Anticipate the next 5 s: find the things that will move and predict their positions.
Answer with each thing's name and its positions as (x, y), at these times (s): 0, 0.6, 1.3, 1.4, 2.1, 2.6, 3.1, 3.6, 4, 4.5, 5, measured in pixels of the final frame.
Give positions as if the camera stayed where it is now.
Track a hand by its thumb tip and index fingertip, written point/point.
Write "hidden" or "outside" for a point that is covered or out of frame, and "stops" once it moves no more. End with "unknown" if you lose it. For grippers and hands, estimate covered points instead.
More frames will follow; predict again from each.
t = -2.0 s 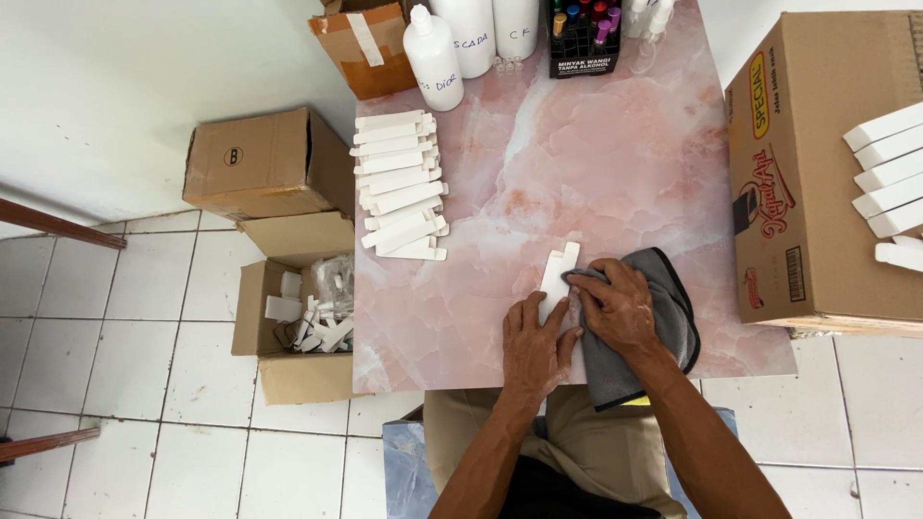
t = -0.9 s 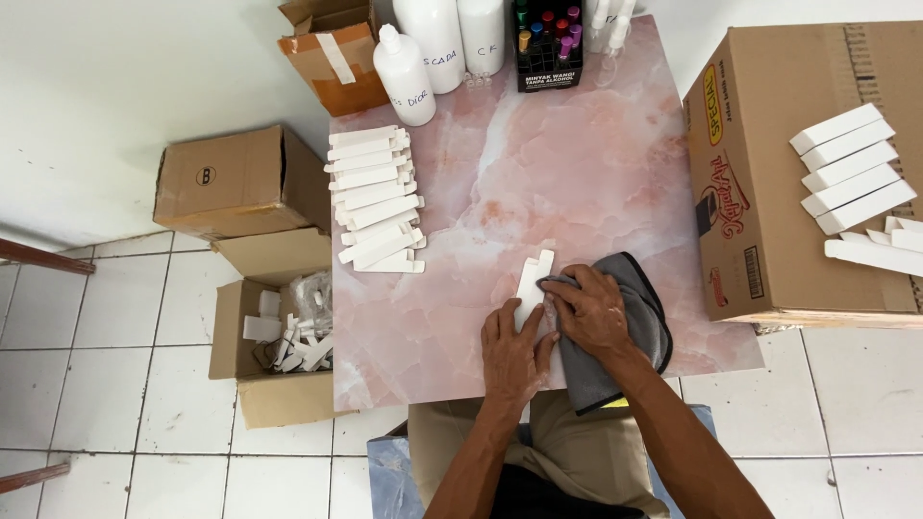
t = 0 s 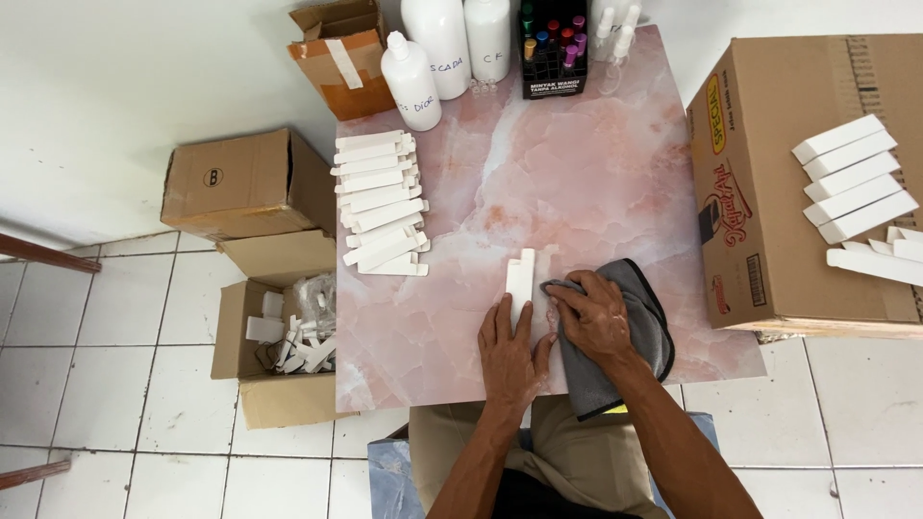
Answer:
gray cloth with black trim: (616, 336) (615, 336) (603, 335) (603, 335) (603, 334) (603, 334) (602, 335) (600, 330) (594, 332) (591, 330) (582, 311)
left hand: (555, 335)/(529, 307) (555, 348)/(528, 317) (554, 357)/(529, 318) (554, 356)/(529, 317) (553, 356)/(528, 317) (553, 356)/(529, 317) (552, 356)/(528, 318) (547, 352)/(528, 318) (533, 345)/(525, 320) (520, 318)/(522, 320) (517, 320)/(517, 314)
right hand: (555, 291)/(548, 290) (554, 293)/(548, 293) (537, 304)/(526, 298) (536, 303)/(526, 298) (536, 304)/(527, 298) (536, 304)/(526, 298) (537, 305)/(526, 298) (533, 296)/(528, 297) (529, 295)/(523, 297) (526, 294)/(522, 296) (527, 262)/(520, 262)

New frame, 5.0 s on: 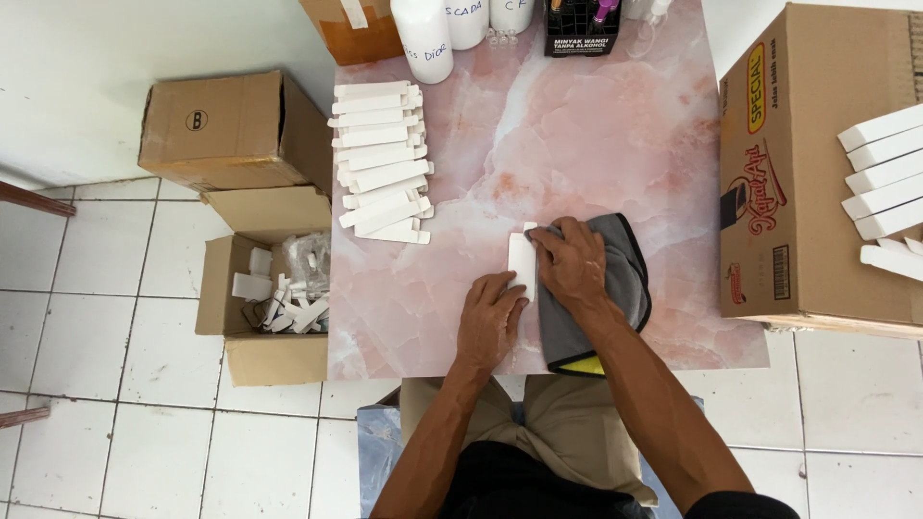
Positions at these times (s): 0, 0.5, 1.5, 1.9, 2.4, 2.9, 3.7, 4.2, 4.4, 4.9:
small flattened white carton: (522, 264) (522, 263) (521, 262) (521, 261) (517, 263) (520, 263) (516, 236) (542, 262) (553, 261) (547, 255)
gray cloth with black trim: (593, 293) (600, 325) (590, 300) (594, 326) (583, 299) (588, 307) (613, 307) stops
left hand: (523, 297)/(524, 290) (523, 296)/(519, 285) (522, 296)/(519, 285) (520, 295)/(519, 288) (519, 295)/(518, 289) (518, 294)/(516, 289) (493, 250)/(493, 240) (515, 249)/(518, 225) (535, 251)/(536, 215) (544, 232)/(531, 192)
right hand: (539, 237)/(531, 236) (540, 277)/(534, 275) (540, 240)/(534, 237) (527, 283)/(519, 283) (524, 248)/(517, 247) (529, 260)/(520, 256) (571, 253)/(570, 243) (584, 251)/(576, 241) (571, 257)/(571, 246) (536, 262)/(535, 272)

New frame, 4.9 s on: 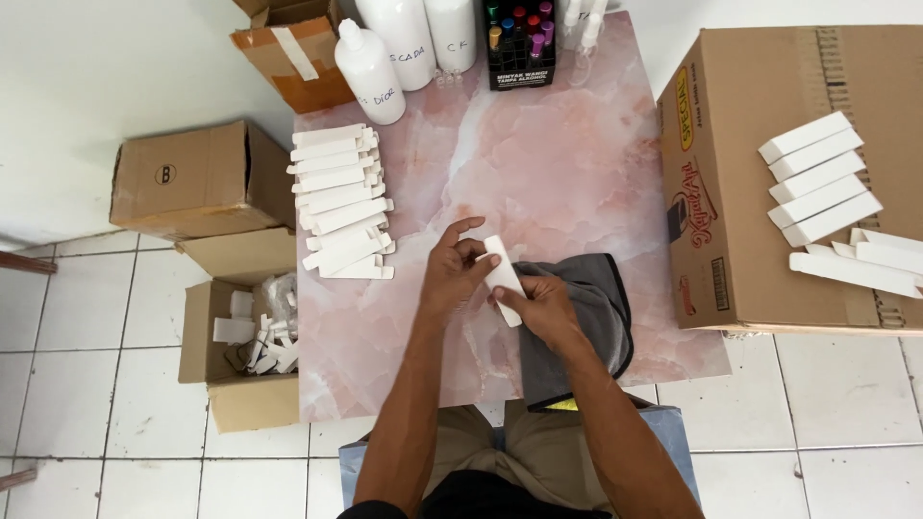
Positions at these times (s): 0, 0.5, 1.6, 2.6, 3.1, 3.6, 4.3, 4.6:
small flattened white carton: (503, 281) (521, 272) (516, 274) (517, 273) (506, 262) (501, 262) (490, 263) (510, 283)
left hand: (497, 260)/(481, 221) (523, 254)/(502, 222) (520, 237)/(494, 205) (511, 281)/(484, 249) (499, 290)/(474, 266) (496, 289)/(478, 279) (476, 282)/(484, 278) (491, 298)/(493, 298)
right hand: (494, 288)/(494, 297) (514, 270)/(505, 280) (506, 290)/(504, 297) (510, 283)/(510, 287) (501, 289)/(504, 292) (504, 291)/(502, 306) (494, 299)/(496, 290) (519, 283)/(513, 289)

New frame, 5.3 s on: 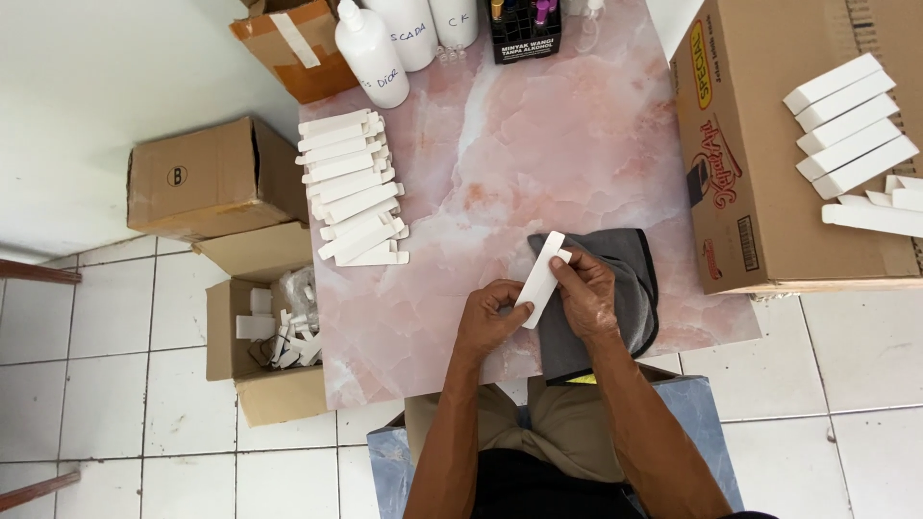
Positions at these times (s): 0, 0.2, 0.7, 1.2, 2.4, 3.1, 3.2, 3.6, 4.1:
small flattened white carton: (542, 281) (543, 284) (545, 293) (548, 302) (514, 259) (505, 258) (501, 255) (492, 253) (515, 270)
left hand: (534, 306)/(530, 310) (535, 310)/(527, 316) (537, 319)/(527, 324) (548, 311)/(538, 320) (522, 287)/(517, 274) (522, 282)/(504, 272) (515, 276)/(502, 270) (495, 269)/(499, 265) (513, 282)/(510, 277)
right hand: (553, 258)/(551, 259) (553, 262)/(551, 261) (551, 265)/(551, 268) (548, 264)/(557, 279) (521, 271)/(523, 285) (508, 287)/(505, 263) (500, 291)/(501, 260) (505, 294)/(507, 262) (522, 274)/(524, 263)

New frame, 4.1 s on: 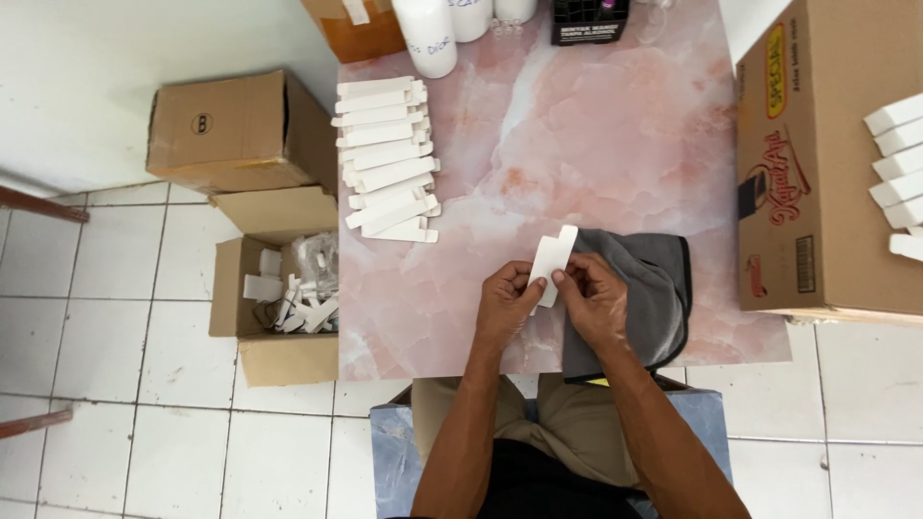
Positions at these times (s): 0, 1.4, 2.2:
small flattened white carton: (549, 265) (558, 288) (549, 289)
left hand: (546, 277)/(544, 272) (555, 296)/(556, 293) (549, 290)/(549, 293)

